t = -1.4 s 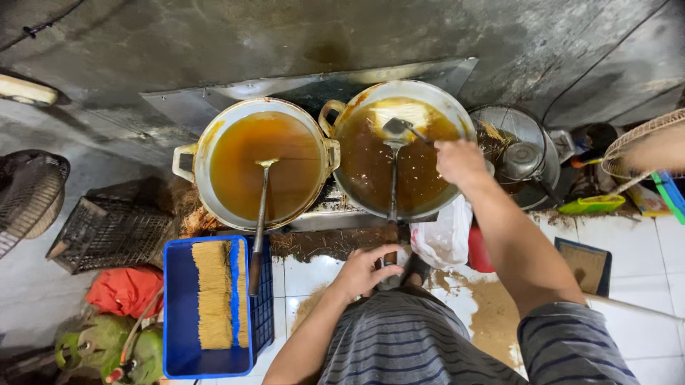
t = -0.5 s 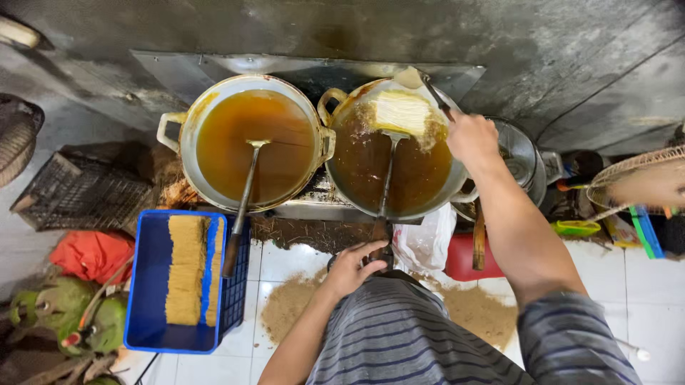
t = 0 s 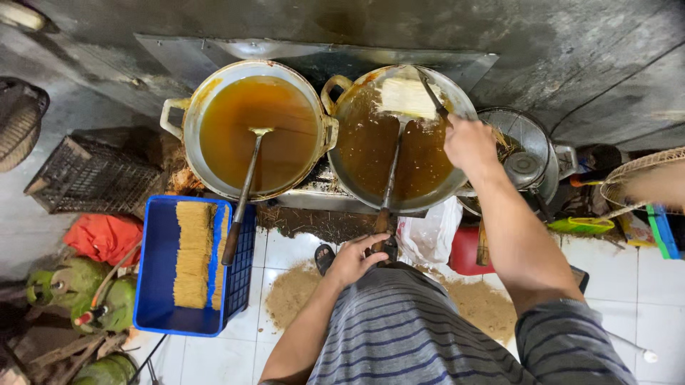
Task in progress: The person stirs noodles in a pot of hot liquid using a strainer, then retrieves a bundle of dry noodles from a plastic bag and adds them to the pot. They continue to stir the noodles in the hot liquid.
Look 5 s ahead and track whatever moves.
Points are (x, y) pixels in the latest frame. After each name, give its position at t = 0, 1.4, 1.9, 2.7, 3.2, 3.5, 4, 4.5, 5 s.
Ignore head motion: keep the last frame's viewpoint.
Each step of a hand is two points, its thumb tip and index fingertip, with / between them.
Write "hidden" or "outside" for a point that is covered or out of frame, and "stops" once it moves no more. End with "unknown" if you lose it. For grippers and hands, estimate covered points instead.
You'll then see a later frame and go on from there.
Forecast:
short metal spatula with wooden handle: (433, 97) (440, 95) (429, 102) (417, 135) (436, 110) (431, 95) (438, 114) (424, 134) (426, 135)
long metal spatula with wooden handle: (391, 180) (387, 184) (387, 182) (384, 194) (391, 182) (392, 180) (390, 184) (387, 193) (388, 186)
left hand: (388, 258)/(388, 235) (387, 260)/(389, 234) (384, 261)/(388, 236) (379, 272)/(383, 247) (389, 260)/(392, 237) (387, 266)/(390, 242) (386, 262)/(389, 239) (385, 269)/(389, 245) (388, 262)/(393, 237)
right hand: (450, 129)/(450, 117) (458, 127)/(457, 110) (445, 131)/(445, 120) (434, 160)/(433, 150) (460, 142)/(458, 129) (449, 112)/(447, 100) (452, 152)/(453, 135) (442, 162)/(441, 153) (445, 169)/(446, 154)

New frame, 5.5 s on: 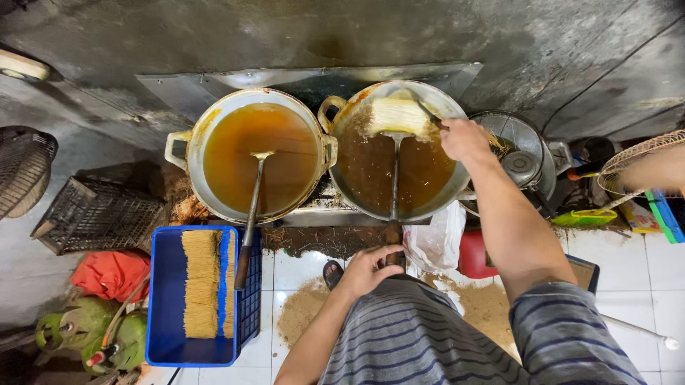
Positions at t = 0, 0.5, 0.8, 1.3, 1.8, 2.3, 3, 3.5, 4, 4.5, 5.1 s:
short metal spatula with wooden handle: (430, 115) (444, 122) (425, 143) (427, 132) (438, 117) (432, 127) (448, 116) (434, 124) (453, 115) (462, 138) (463, 144)
long metal spatula with wooden handle: (395, 195) (395, 197) (393, 201) (393, 198) (390, 194) (388, 198) (387, 197) (388, 197) (385, 194) stops
left hand: (403, 273)/(402, 249) (401, 273)/(401, 250) (401, 277)/(401, 254) (400, 269)/(400, 244) (396, 272)/(394, 247) (394, 269)/(393, 245) (388, 268)/(388, 245) (389, 270)/(389, 246) (383, 270)/(384, 247) (379, 268)/(379, 244) (378, 265)/(377, 242)
right hand: (444, 131)/(443, 123) (467, 148)/(464, 135) (449, 164)/(445, 155) (454, 163)/(451, 152) (453, 135)/(453, 126) (452, 146)/(451, 136) (466, 132)/(464, 124) (456, 142)/(454, 133) (472, 135)/(471, 127) (497, 164)/(493, 151) (499, 163)/(498, 152)

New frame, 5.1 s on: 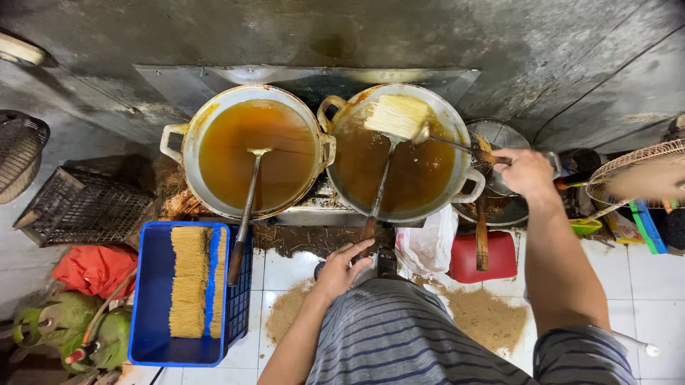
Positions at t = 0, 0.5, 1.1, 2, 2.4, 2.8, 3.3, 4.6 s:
short metal spatula with wooden handle: (460, 147) (403, 122) (393, 112) (414, 138) (420, 139) (424, 109) (427, 126) (422, 139)
left hand: (374, 262)/(374, 240) (371, 263)/(371, 243) (377, 270)/(377, 248) (380, 277)/(382, 256) (387, 264)/(390, 241) (388, 270)/(391, 246) (391, 269)/(392, 245) (393, 264)/(396, 240)
right hand: (495, 166)/(494, 156) (437, 141)/(435, 131) (423, 125)/(417, 115) (435, 154)/(432, 150) (440, 166)/(437, 151) (435, 122)/(433, 117) (442, 161)/(441, 144) (443, 166)/(440, 154)

